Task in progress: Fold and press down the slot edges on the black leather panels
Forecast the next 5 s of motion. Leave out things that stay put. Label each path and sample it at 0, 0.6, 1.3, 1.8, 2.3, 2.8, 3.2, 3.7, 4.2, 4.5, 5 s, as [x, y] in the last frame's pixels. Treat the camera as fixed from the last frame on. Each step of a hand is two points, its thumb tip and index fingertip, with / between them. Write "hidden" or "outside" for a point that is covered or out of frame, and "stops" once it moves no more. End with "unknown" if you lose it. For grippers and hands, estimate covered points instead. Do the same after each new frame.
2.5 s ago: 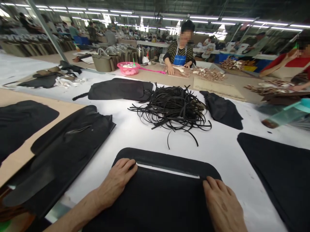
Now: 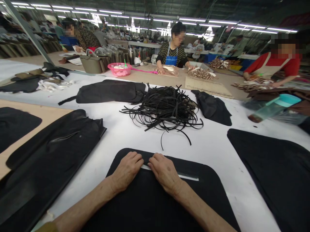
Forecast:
black leather panel with slot: [157, 197] [156, 193] [157, 192] [158, 192] [159, 192] [158, 192] [161, 193] [163, 192] [163, 191] stops
left hand: [141, 164]/[143, 166] [139, 159]/[141, 162] [140, 156]/[141, 161] [139, 157]/[140, 159] [149, 168]/[164, 164] [123, 163]/[136, 160] [153, 176]/[163, 170] [151, 176]/[162, 167] [157, 176]/[167, 168] [163, 173]/[178, 169] [166, 172]/[185, 170]
right hand: [151, 165]/[151, 167] [165, 166]/[163, 167] [169, 164]/[169, 167] [170, 162]/[170, 165] [172, 163]/[170, 165] [173, 163]/[170, 166] [171, 166]/[168, 168] [186, 170]/[187, 173] [189, 168]/[188, 170] [188, 170]/[188, 170] [196, 164]/[197, 166]

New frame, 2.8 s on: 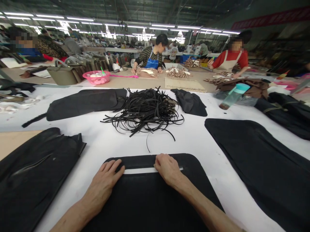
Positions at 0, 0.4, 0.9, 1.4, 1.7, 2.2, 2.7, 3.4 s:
black leather panel with slot: [148, 195] [151, 196] [152, 195] [152, 193] [152, 192] [153, 191] [153, 191] [147, 201]
left hand: [108, 176]/[123, 169] [141, 181]/[151, 172] [139, 182]/[150, 170] [145, 180]/[155, 169] [151, 175]/[165, 167] [153, 173]/[171, 166] [153, 173]/[172, 166] [152, 185]/[160, 169]
right hand: [159, 163]/[157, 166] [157, 166]/[156, 168] [172, 166]/[173, 169] [174, 164]/[173, 166] [174, 166]/[174, 165] [181, 158]/[181, 160] [182, 165]/[183, 163] [186, 164]/[183, 166]

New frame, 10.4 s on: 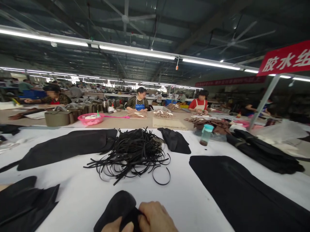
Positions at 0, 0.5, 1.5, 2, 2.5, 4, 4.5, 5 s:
black leather panel with slot: [125, 231] outside outside outside outside hidden outside outside

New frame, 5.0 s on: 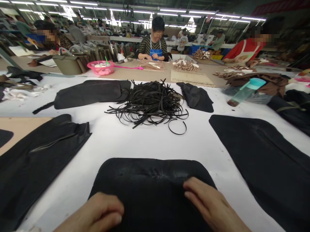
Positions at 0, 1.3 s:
left hand: [123, 200]/[126, 203] [145, 156]/[140, 160]
right hand: [183, 183]/[178, 182] [177, 161]/[177, 163]

